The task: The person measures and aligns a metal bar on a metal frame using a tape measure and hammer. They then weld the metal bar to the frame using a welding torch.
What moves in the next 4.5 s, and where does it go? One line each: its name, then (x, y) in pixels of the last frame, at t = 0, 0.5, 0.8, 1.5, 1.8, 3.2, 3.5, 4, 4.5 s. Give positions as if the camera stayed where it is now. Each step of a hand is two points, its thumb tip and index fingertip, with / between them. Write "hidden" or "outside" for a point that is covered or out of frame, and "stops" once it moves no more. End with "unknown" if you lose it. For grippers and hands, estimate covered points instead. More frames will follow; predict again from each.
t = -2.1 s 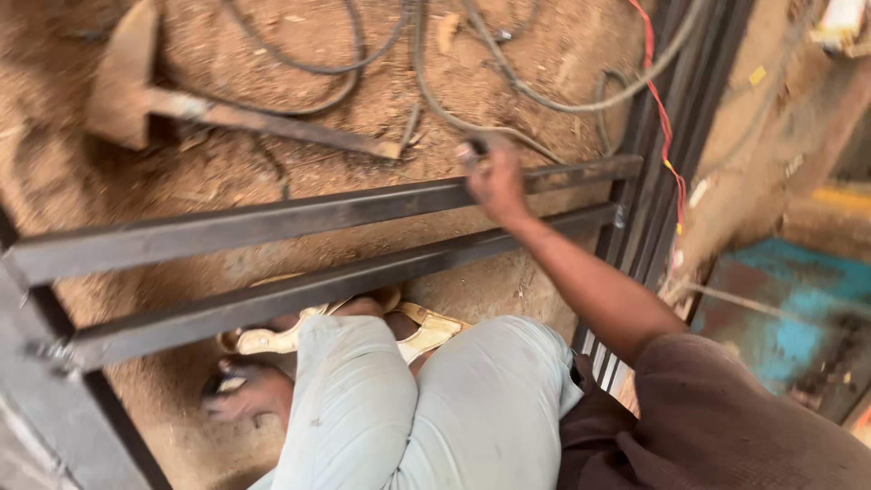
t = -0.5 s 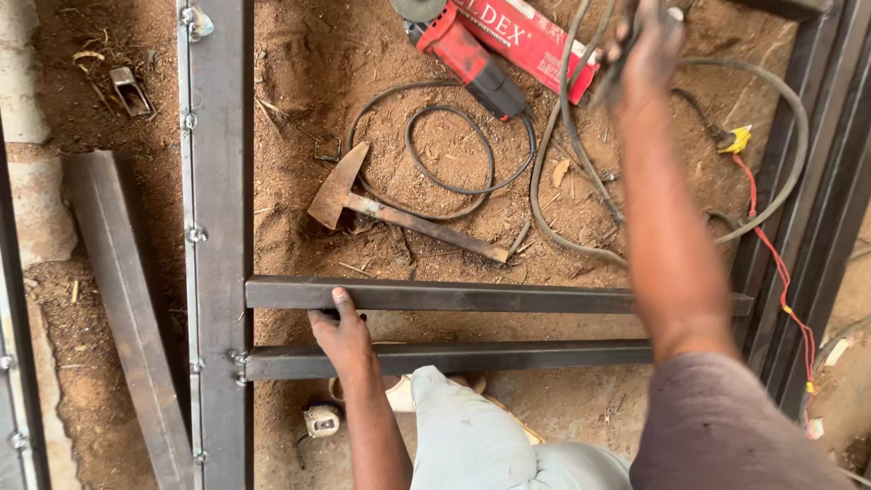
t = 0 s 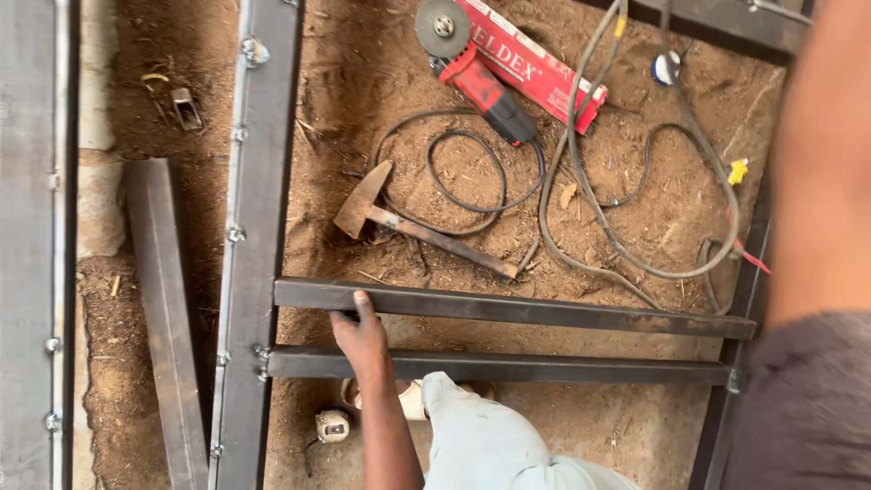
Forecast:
welding electrode holder: hidden (466, 13) (335, 116) (409, 168) (424, 209) (471, 262) (472, 292) (453, 298) (455, 303)
square steel bar: (514, 308) (491, 311) (491, 311) (491, 311) (491, 311) (491, 311) (456, 292) stops
left hand: (360, 290)/(348, 293) (420, 234)/(454, 245) (291, 141)/(391, 115) (449, 240)/(395, 203) (312, 295)/(277, 269) (377, 298)/(344, 307) (405, 277)/(406, 280) stops

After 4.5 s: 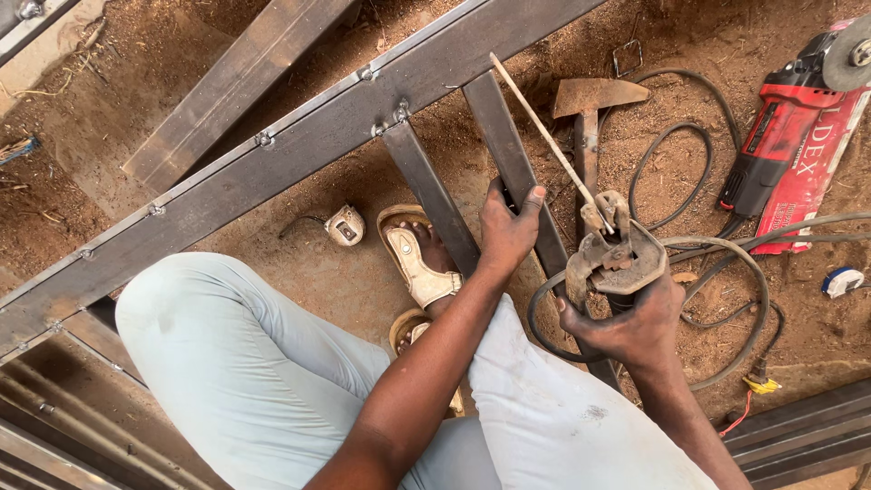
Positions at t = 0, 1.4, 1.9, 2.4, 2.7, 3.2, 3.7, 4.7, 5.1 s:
welding electrode holder: (615, 261) (606, 254) (616, 251) (609, 252) (608, 249) (614, 249) (660, 253) (724, 250) (728, 300)
worn silver tape measure: (346, 226) (346, 226) (346, 226) (346, 226) (346, 226) (346, 226) (346, 226) (368, 222) (342, 218)
square steel bar: (546, 234) (545, 232) (550, 234) (548, 236) (549, 235) (554, 236) (552, 236) (545, 255) (545, 255)
left hand: (540, 191)/(525, 188) (540, 186)/(523, 182) (540, 190)/(519, 201) (536, 189)/(512, 190) (536, 189)/(519, 196) (541, 190)/(520, 192) (542, 188)/(523, 182) (388, 232)/(344, 215) (375, 218)/(326, 205)
right hand: (561, 298)/(611, 241) (557, 296)/(604, 246) (567, 300)/(609, 240) (556, 301)/(594, 248) (555, 299)/(595, 244) (559, 297)/(602, 244) (599, 293)/(662, 239) (684, 266)/(726, 230) (691, 316)/(729, 285)

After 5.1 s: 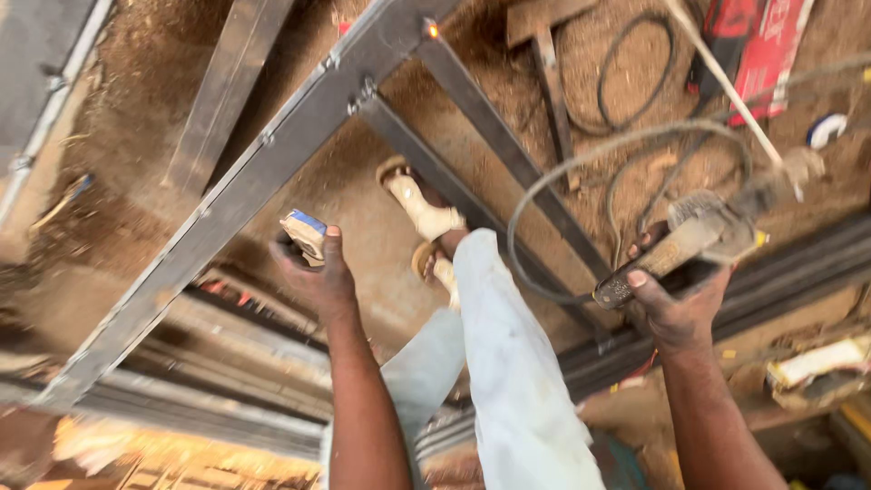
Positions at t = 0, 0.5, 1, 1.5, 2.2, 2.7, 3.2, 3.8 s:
welding electrode holder: (687, 245) outside (623, 465) (567, 420) (481, 406) (517, 329) stops
rusty hammer: (551, 75) (551, 75) hidden hidden (584, 54) (576, 75) (537, 237) (449, 290)
worn silver tape measure: (305, 235) (369, 312) (540, 263) (606, 119) (590, 118) (586, 119) (578, 209) (569, 305)
left hand: (337, 225)/(290, 224) (367, 301)/(346, 277) (533, 247)/(528, 228) (593, 124)/(584, 99) (615, 94)/(595, 96) (586, 139)/(573, 118) (557, 274)/(554, 252) (555, 317)/(552, 295)
right hand: (638, 277)/(681, 237) (693, 487)/outside (587, 455)/(607, 447) (541, 408)/(547, 414) (464, 394)/(462, 395) (507, 327)/(496, 326) (508, 302)/(493, 290) (474, 296)/(463, 295)

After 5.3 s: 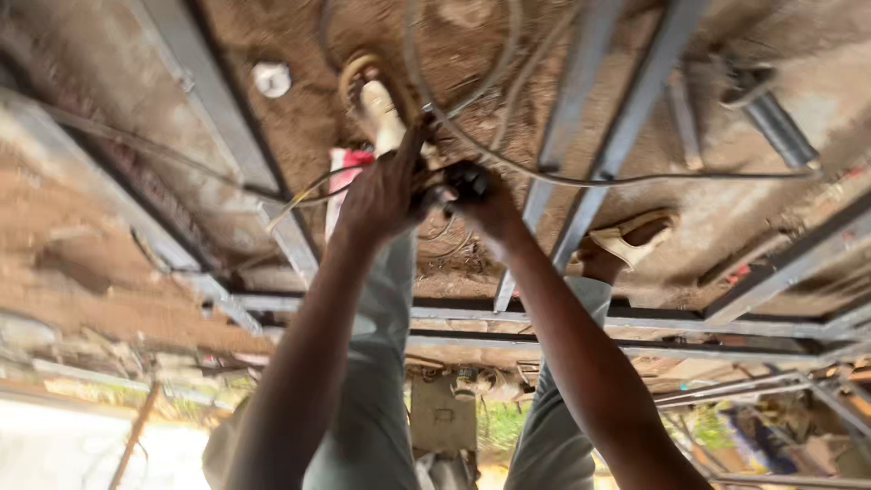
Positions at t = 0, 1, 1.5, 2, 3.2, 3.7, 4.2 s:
rusty hammer: (683, 109) (683, 109) (683, 109) (683, 109) (683, 109) (683, 109) (609, 42)
worn silver tape measure: (425, 184) hidden hidden hidden hidden (136, 169) (251, 205)
left hand: (443, 188)/(422, 132) (130, 92)/(114, 85) unknown
right hand: (442, 193)/(440, 183) (544, 82)/(524, 81) (615, 86)/(601, 97) (642, 85)/(614, 96) (606, 120)/(634, 127) (608, 102)/(620, 98) (601, 77)/(649, 54)

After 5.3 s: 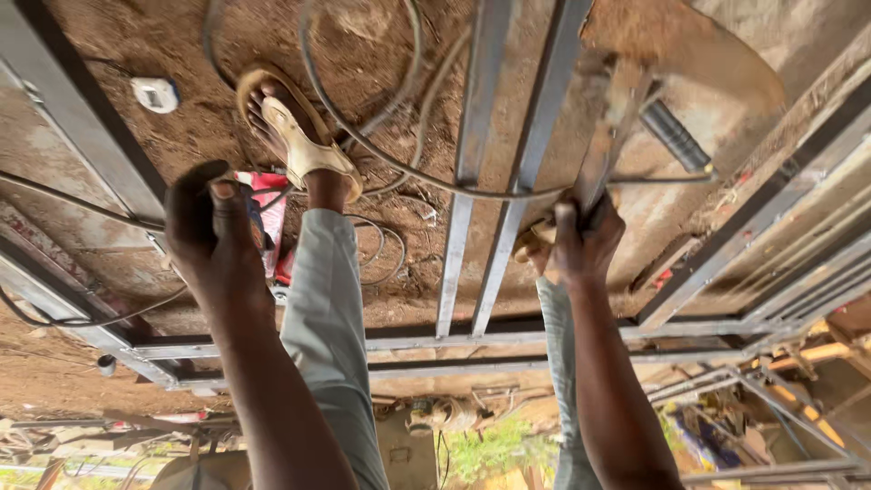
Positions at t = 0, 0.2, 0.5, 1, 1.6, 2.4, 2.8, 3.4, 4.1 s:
rusty hammer: (619, 109) (578, 76) (539, 63) (537, 65) (531, 86) (550, 97) (564, 78) (556, 82) (464, 52)
worn silver tape measure: (245, 218) (244, 230) (245, 225) (246, 222) (234, 217) (247, 218) (242, 218) (260, 222) (281, 213)
left hand: (225, 178)/(223, 170) (225, 194)/(225, 184) (228, 205)/(227, 193) (236, 196)/(235, 186) (215, 191)/(217, 184) (233, 191)/(232, 183) (238, 189)/(237, 182) (256, 192)/(252, 184) (275, 178)/(280, 175)
right hand: (565, 201)/(570, 198) (537, 149)/(554, 141) (525, 142)/(538, 140) (530, 140)/(541, 137) (560, 139)/(576, 117) (594, 146)/(608, 129) (552, 148)/(555, 147) (538, 155)/(546, 151) (476, 121)/(493, 112)

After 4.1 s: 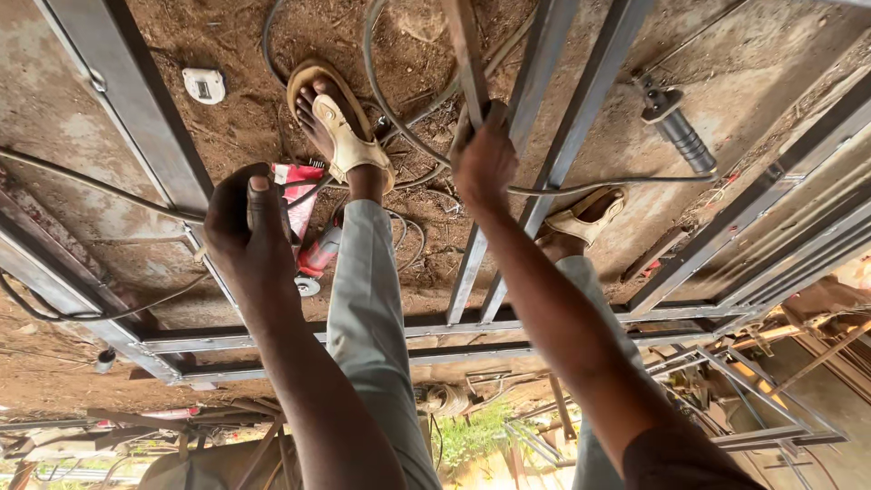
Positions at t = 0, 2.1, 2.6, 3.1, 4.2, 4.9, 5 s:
rusty hammer: (467, 54) (325, 56) stops
worn silver tape measure: (267, 211) (281, 74) stops
square steel bar: (509, 150) (429, 164) (423, 147) (418, 144) (436, 135) (445, 136) (447, 138)
right hand: (469, 118)/(486, 109) (387, 140)/(404, 131) (389, 138)/(406, 124) (388, 132)/(403, 101) (408, 129)/(413, 107) (415, 128)/(425, 98) (416, 130)/(426, 102)

